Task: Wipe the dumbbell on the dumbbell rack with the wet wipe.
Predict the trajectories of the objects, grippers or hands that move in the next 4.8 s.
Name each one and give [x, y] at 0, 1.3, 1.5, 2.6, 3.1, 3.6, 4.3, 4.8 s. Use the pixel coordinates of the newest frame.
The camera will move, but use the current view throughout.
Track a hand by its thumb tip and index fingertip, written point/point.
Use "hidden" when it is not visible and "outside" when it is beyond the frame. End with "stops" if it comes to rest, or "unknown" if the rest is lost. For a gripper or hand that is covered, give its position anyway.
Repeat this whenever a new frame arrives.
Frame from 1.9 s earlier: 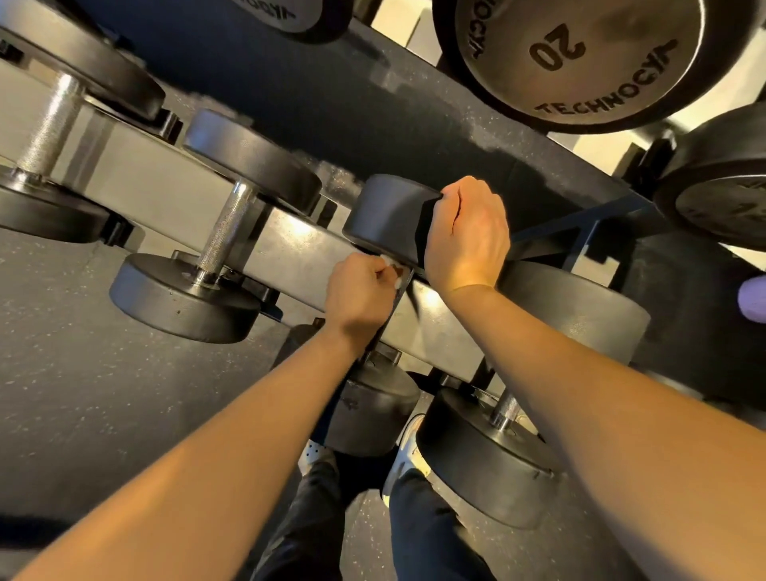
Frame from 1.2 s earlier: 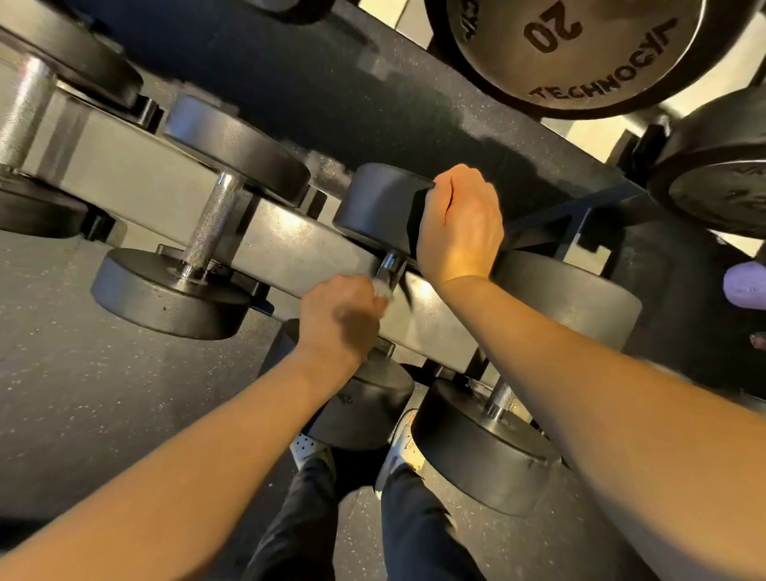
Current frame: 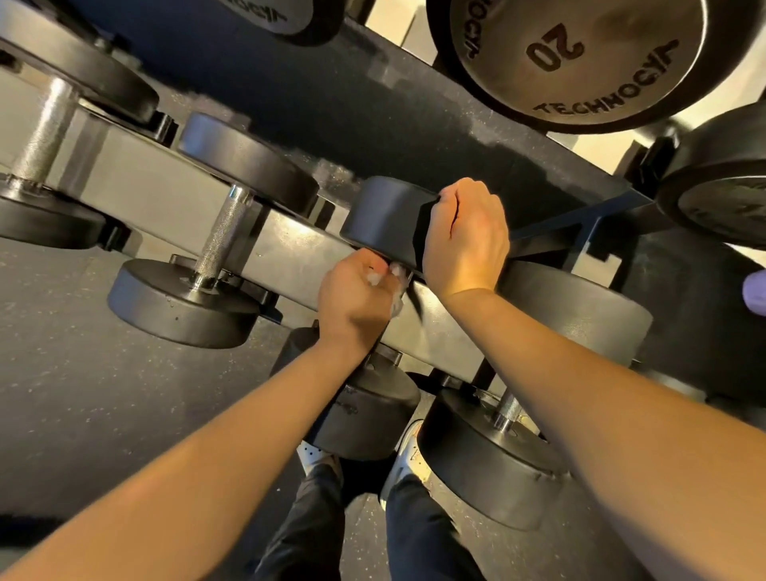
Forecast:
white wet wipe: [394, 287] [387, 316] [387, 282] [397, 288] [403, 290] [409, 293] [375, 356] [398, 318]
left hand: [401, 270]/[395, 289] [386, 315]/[381, 314] [387, 280]/[384, 278] [403, 287]/[389, 298] [400, 347]/[415, 336] [328, 326]/[337, 336] [331, 327]/[340, 350] [325, 330]/[332, 348]
right hand: [455, 198]/[437, 212] [455, 194]/[438, 208] [453, 195]/[438, 208] [452, 191]/[437, 205] [403, 318]/[396, 332] [407, 294]/[411, 298] [374, 351]/[372, 358] [396, 312]/[400, 298]

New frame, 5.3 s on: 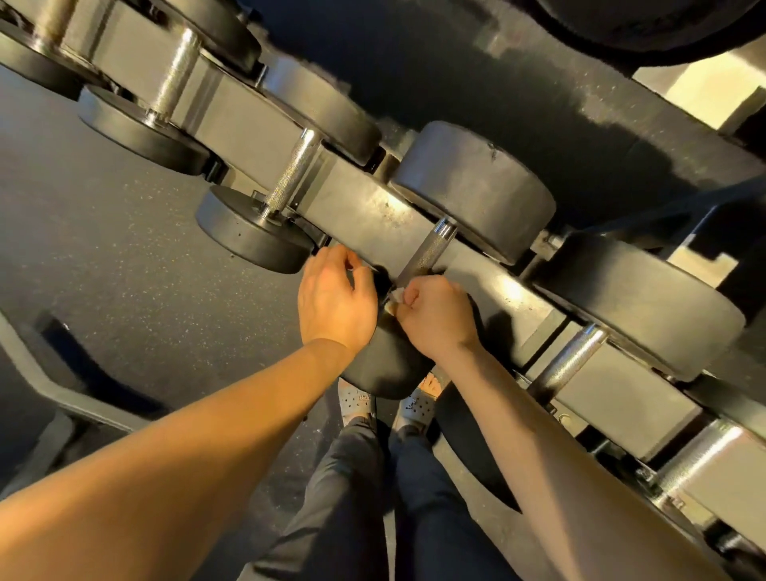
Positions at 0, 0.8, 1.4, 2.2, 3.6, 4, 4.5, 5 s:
white wet wipe: [394, 301] [395, 281] [396, 266] [333, 250] [256, 208] [258, 205] [260, 202] [262, 199]
left hand: [355, 262]/[361, 271] [321, 261]/[338, 266] [327, 264]/[342, 266] [244, 264]/[256, 256] [194, 204]/[209, 200] [194, 202]/[211, 196] [194, 201]/[210, 194] [193, 199]/[206, 189]
right hand: [399, 298]/[407, 314] [385, 281]/[391, 288] [407, 267]/[401, 269] [345, 240]/[336, 239] [270, 206]/[272, 213] [259, 199]/[265, 201] [261, 201]/[273, 207] [286, 202]/[272, 194]

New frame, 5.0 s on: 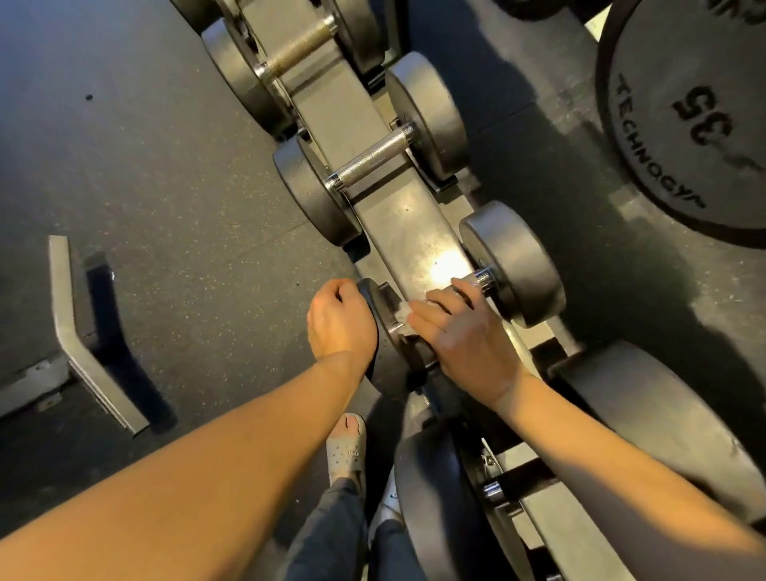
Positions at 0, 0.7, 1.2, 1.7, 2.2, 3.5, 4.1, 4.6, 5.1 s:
white wet wipe: [405, 313] [447, 320] [437, 323] [444, 321] [420, 333] [439, 304] [474, 301] [479, 296] [472, 288]
right hand: [428, 328]/[416, 311] [454, 317]/[447, 324] [437, 326]/[432, 327] [443, 321]/[431, 324] [414, 330]/[410, 334] [448, 317]/[446, 317] [464, 311]/[465, 298] [482, 293]/[465, 296] [478, 289]/[468, 288]

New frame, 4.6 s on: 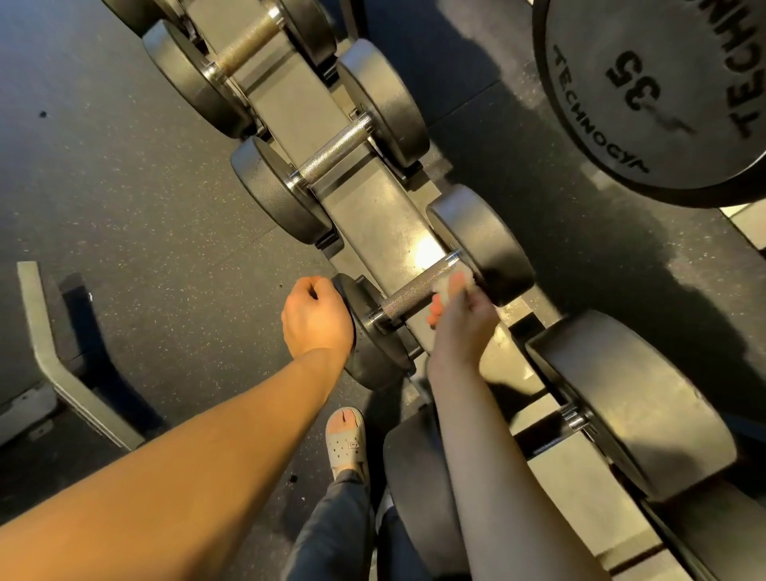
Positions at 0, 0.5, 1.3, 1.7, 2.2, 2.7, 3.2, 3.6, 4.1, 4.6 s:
white wet wipe: [452, 280] [445, 273] [453, 289] [447, 291] [455, 285] [449, 264] [448, 272] [446, 265] [427, 271] [422, 296]
left hand: [317, 285]/[335, 290] [316, 284]/[335, 287] [321, 283]/[335, 288] [435, 272]/[446, 275] [435, 257]/[450, 268] [460, 291]/[460, 299] [447, 285]/[438, 275] [451, 260]/[461, 279] [408, 270]/[414, 272] [421, 298]/[411, 297]
right hand: [454, 278]/[439, 282] [451, 273]/[442, 273] [449, 303]/[437, 305] [442, 307]/[428, 293] [501, 212]/[492, 218] [477, 204]/[466, 193] stops

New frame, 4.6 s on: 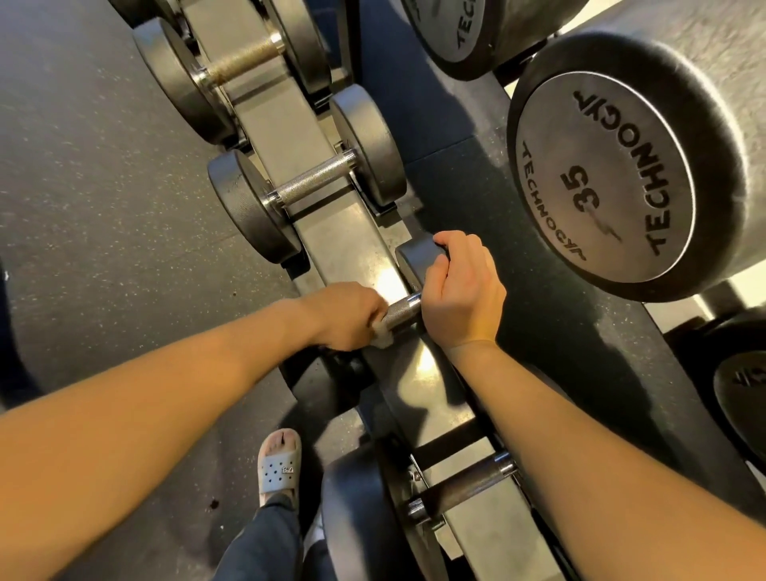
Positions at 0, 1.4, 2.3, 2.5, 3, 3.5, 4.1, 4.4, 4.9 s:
white wet wipe: [382, 332] [396, 306] [400, 332] [386, 340] [420, 335] [398, 324] [346, 314] [314, 248] [300, 176]
left hand: [380, 333]/[371, 332] [380, 312]/[377, 318] [411, 326]/[397, 309] [375, 330]/[369, 317] [410, 334]/[411, 332] [346, 363]/[353, 327] [333, 321]/[351, 304] [313, 240]/[315, 247] [230, 129]/[232, 139]
right hand: [443, 255]/[434, 243] [444, 256]/[435, 245] [444, 257]/[440, 241] [444, 256]/[443, 240] [417, 324]/[427, 327] [405, 318]/[390, 310] [347, 323]/[333, 335] [319, 256]/[335, 254] [305, 172]/[306, 164]

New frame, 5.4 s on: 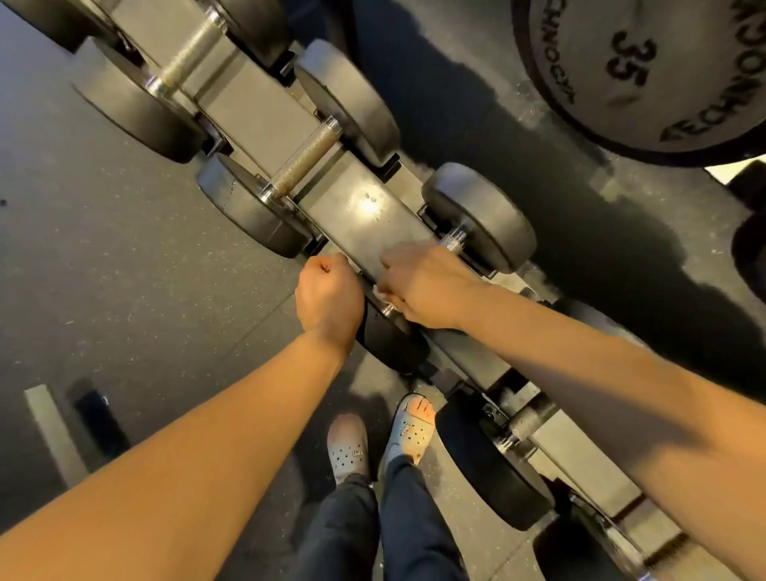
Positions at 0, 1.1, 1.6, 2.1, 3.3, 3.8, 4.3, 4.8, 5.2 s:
white wet wipe: [383, 295] [403, 298] [423, 297] [407, 291] [428, 292] [414, 272] [426, 271] [425, 263] [411, 262]
left hand: [335, 261]/[340, 275] [331, 257]/[345, 276] [342, 250]/[353, 266] [378, 257]/[380, 277] [374, 261]/[378, 286] [394, 260]/[396, 260] [421, 264]/[426, 259] [434, 248]/[436, 261] [415, 244]/[429, 235]
right hand: [391, 291]/[388, 289] [398, 305]/[406, 320] [416, 302]/[425, 304] [408, 278]/[416, 289] [432, 289]/[429, 272] [412, 284]/[409, 288] [533, 236]/[522, 231] [509, 174]/[493, 203] [511, 175]/[492, 205]

